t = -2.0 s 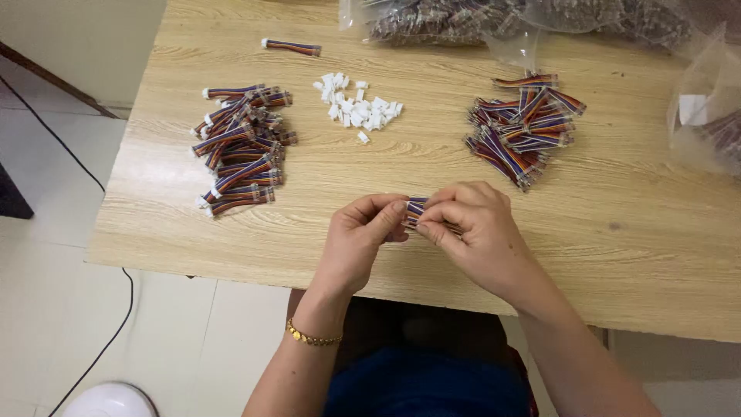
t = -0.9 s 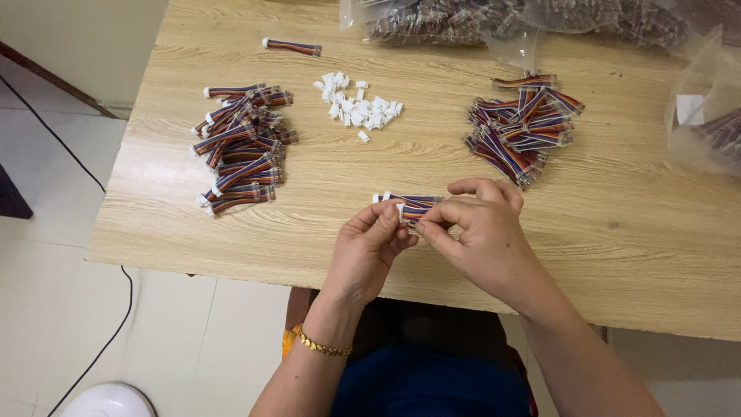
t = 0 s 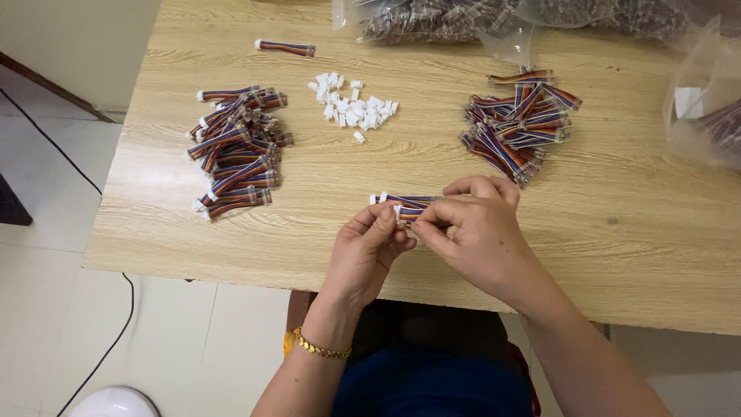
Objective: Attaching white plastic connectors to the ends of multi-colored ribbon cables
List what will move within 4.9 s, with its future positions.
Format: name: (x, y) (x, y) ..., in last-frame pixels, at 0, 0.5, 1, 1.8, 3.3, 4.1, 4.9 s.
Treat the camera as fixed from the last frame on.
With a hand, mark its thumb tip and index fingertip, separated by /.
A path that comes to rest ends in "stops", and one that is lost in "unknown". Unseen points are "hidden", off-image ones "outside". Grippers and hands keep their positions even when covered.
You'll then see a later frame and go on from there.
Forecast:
multi-colored ribbon cable: (420, 214) (422, 212) (417, 208) (417, 201) stops
multi-colored ribbon cable: (520, 78) (520, 78) (520, 78) (520, 78) (518, 73) (427, 181) (436, 194)
left hand: (389, 208)/(401, 205) (393, 210)/(399, 203) (392, 206)/(399, 202) (393, 203)/(397, 198) (369, 214)/(369, 199) (423, 177)/(422, 171) (432, 207)/(440, 211)
right hand: (418, 225)/(426, 234) (420, 219)/(427, 232) (419, 215)/(424, 224) (419, 206)/(421, 214) (539, 71)/(536, 74) (455, 178)/(445, 163) (464, 171)/(460, 175)

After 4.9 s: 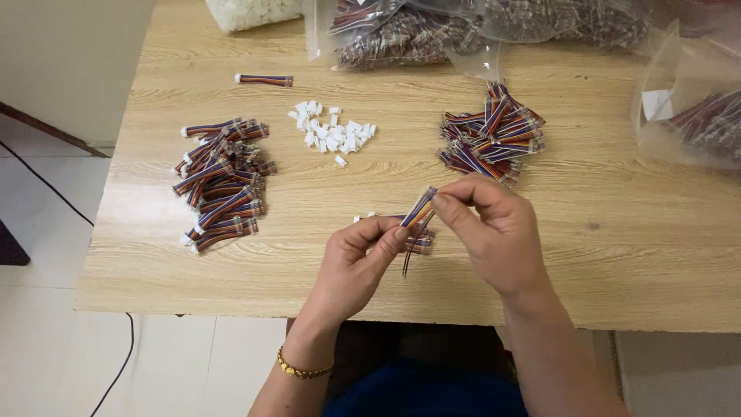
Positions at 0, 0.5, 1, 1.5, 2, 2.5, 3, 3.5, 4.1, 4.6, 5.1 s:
multi-colored ribbon cable: (413, 215) (416, 208) (415, 221) (401, 224) (398, 211) (397, 208) (395, 195) (401, 199) (395, 226) stops
white plastic connector: (339, 161) (339, 161) (339, 161) (339, 161) (339, 161) (339, 161) (339, 159) (351, 183) (369, 222) (372, 228) (374, 226)
left hand: (408, 231)/(417, 233) (400, 222)/(405, 223) (391, 231)/(398, 235) (385, 228)/(389, 231) (382, 208)/(393, 210) (392, 207)/(393, 203) (349, 170)/(334, 160) (355, 178)/(344, 165) (357, 221)/(366, 208) (360, 224)/(373, 210) (363, 223)/(372, 209)
right hand: (435, 195)/(432, 199) (429, 204)/(425, 172) (438, 206)/(432, 179) (405, 221)/(415, 230) (404, 207)/(407, 216) (398, 211)/(395, 218) (391, 195)/(389, 202) (397, 199)/(394, 206) (396, 236)/(395, 245) stops

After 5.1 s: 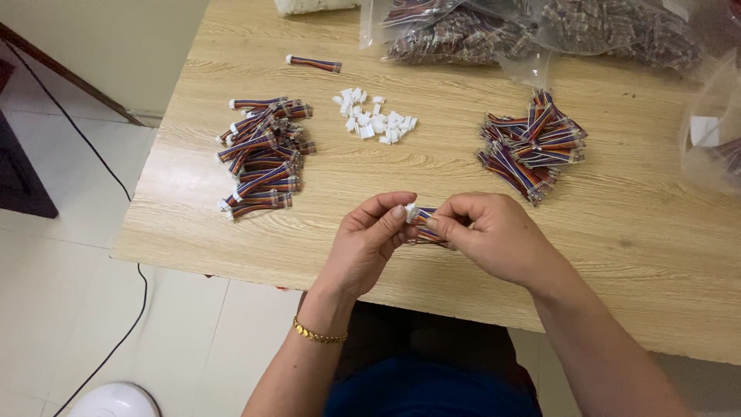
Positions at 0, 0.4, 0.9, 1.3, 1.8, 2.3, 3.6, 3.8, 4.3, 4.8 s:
left hand: (400, 208)/(410, 197) (401, 211)/(409, 199) (400, 213)/(408, 200) (402, 216)/(409, 201) (401, 213)/(408, 201) (399, 217)/(407, 202) (407, 215)/(411, 201) stops

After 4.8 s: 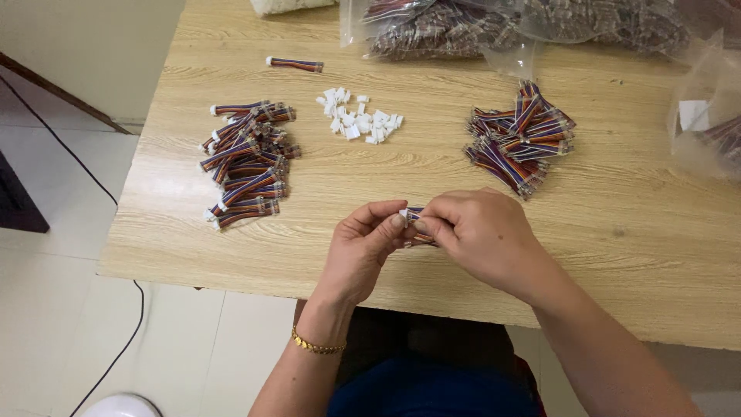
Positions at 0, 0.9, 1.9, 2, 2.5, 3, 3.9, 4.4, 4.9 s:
multi-colored ribbon cable: (419, 215) (416, 214) (413, 214) (413, 213) (412, 217) (412, 216) (413, 221) (425, 187) (428, 186)
white plastic connector: (403, 215) (402, 213) (400, 213) (400, 212) (399, 217) (402, 216) (406, 220) (389, 173) (395, 166)
left hand: (400, 219)/(404, 205) (400, 215)/(404, 209) (400, 218)/(404, 209) (401, 216)/(405, 208) (398, 223)/(402, 213) (403, 220)/(408, 211) (409, 223)/(412, 213) (352, 180)/(370, 173) (401, 202)/(414, 199)
right hand: (424, 219)/(431, 233) (422, 217)/(428, 224) (422, 215)/(421, 217) (418, 212)/(423, 220) (415, 218)/(425, 225) (418, 217)/(424, 224) (413, 219)/(424, 229) (446, 197)/(440, 204) (447, 201)/(445, 208)

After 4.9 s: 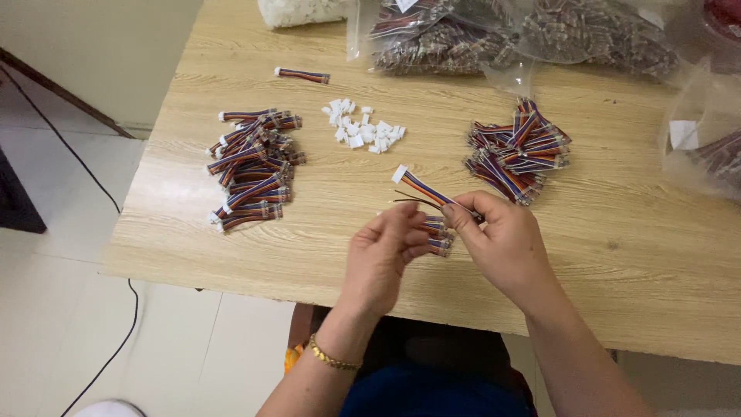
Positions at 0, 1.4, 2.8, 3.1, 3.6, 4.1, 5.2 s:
multi-colored ribbon cable: (431, 193) (428, 209) (426, 224) stops
white plastic connector: (399, 174) (414, 195) (404, 220) (408, 227) (408, 229) (411, 229) (407, 224)
left hand: (404, 209)/(417, 207) (416, 218)/(419, 218) (398, 214)/(406, 209) (402, 226)/(413, 218) stops
right hand: (448, 209)/(446, 216) (426, 226)/(422, 219) (420, 254)/(423, 258) (430, 243)/(439, 255) (430, 242)/(439, 252) (431, 239)/(440, 249) (426, 237)/(436, 249)

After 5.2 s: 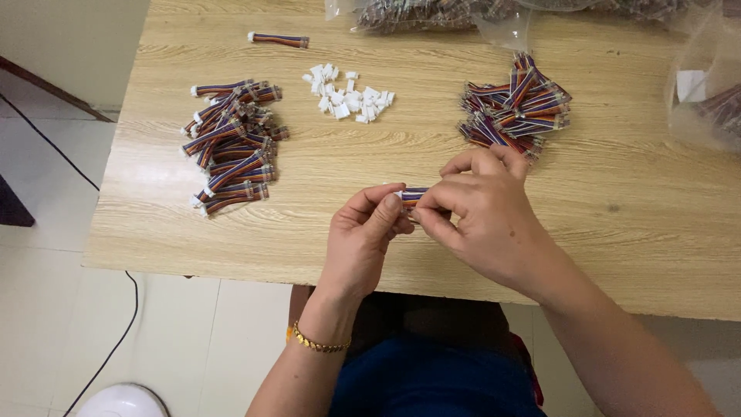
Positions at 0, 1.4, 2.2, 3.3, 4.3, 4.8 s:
multi-colored ribbon cable: (419, 197) (410, 176) stops
white plastic connector: (398, 197) (376, 177) stops
multi-colored ribbon cable: (521, 89) (517, 85) (564, 34) (448, 203) (430, 219) (423, 222)
left hand: (396, 201)/(400, 189) (365, 190)/(362, 183) (356, 198)/(353, 184) (420, 221)/(436, 224) (423, 222)/(413, 229) (417, 231)/(404, 236)
right hand: (418, 210)/(429, 222) (529, 80)/(514, 68) (596, 31)/(594, 11) (461, 189)/(467, 154) (432, 221)/(434, 225) (431, 229)/(426, 233)

